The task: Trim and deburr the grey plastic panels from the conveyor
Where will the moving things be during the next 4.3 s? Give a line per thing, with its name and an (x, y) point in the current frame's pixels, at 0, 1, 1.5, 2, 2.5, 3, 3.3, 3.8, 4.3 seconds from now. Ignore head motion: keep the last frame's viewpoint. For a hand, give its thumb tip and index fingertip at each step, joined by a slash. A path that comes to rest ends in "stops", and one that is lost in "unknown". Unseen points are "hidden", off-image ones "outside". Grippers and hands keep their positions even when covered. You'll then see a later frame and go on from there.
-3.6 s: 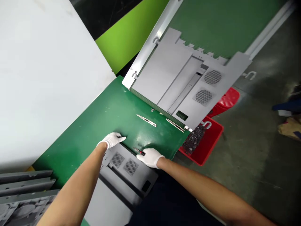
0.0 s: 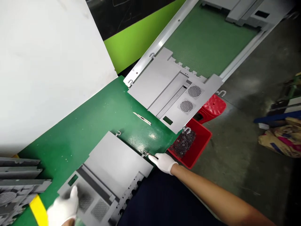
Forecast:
grey plastic panel: hidden (110, 175) (110, 176) (110, 177) (108, 169) (113, 171) (112, 170) (105, 168) (105, 169)
red and black cutting pliers: (150, 154) (148, 160) (149, 158) (148, 159) (160, 160) (150, 156) (134, 145) (122, 141) (121, 140)
right hand: (150, 156)/(156, 164) (147, 160)/(153, 165) (147, 160)/(154, 163) (146, 160)/(152, 164) (159, 158)/(163, 166) (153, 154)/(156, 163) (131, 143)/(137, 150) (118, 140)/(126, 146) (116, 140)/(125, 145)

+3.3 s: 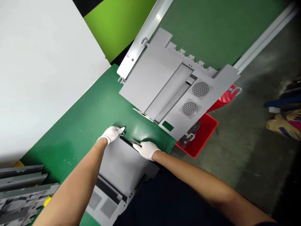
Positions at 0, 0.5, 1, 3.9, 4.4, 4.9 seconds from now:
grey plastic panel: (115, 179) (107, 178) (107, 179) hidden (107, 162) hidden
grey plastic panel: (175, 87) (175, 87) (175, 87) (178, 56) (183, 64) (183, 64)
red and black cutting pliers: (136, 144) (123, 140) (123, 140) (137, 147) stops
silver trimming knife: (144, 115) (144, 115) (144, 115) (144, 115) (137, 113) (139, 140)
left hand: (125, 129)/(122, 136) (119, 131)/(119, 137) (118, 132)/(118, 137) (150, 59)/(147, 72) (101, 136)/(100, 139) unknown
right hand: (133, 145)/(140, 150) (119, 143)/(128, 146) (117, 143)/(127, 146) (210, 80)/(207, 85) (138, 119)/(138, 114) (126, 135)/(128, 139)

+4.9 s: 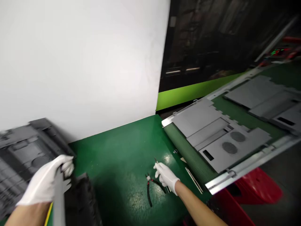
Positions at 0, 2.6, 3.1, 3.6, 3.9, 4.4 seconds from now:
silver trimming knife: (163, 176) hidden hidden (25, 221) (26, 206) (25, 205)

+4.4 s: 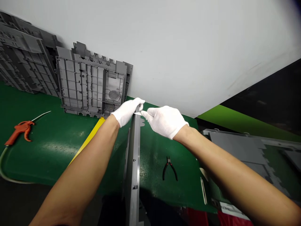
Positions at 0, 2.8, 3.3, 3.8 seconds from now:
grey plastic panel: (133, 169) (151, 159) (192, 185) (182, 179)
silver trimming knife: (142, 114) (216, 179) (228, 183) (197, 157)
right hand: (142, 112)/(151, 121) (213, 178)/(205, 183) (216, 168)/(221, 185) (194, 140)/(185, 145)

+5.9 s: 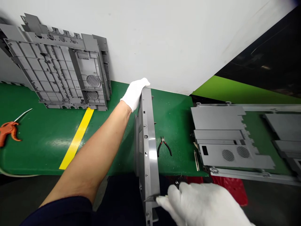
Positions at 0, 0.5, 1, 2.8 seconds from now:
grey plastic panel: (148, 157) (147, 152) (146, 147) hidden
silver trimming knife: hidden (158, 104) (150, 92) (153, 87)

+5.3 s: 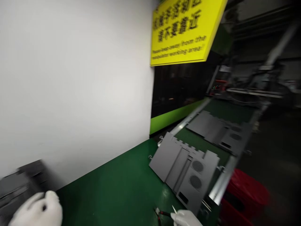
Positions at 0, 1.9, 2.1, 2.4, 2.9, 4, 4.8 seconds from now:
grey plastic panel: (183, 171) hidden hidden hidden outside outside outside
red and black cutting pliers: (161, 215) (161, 215) (167, 212) (183, 222) outside outside outside

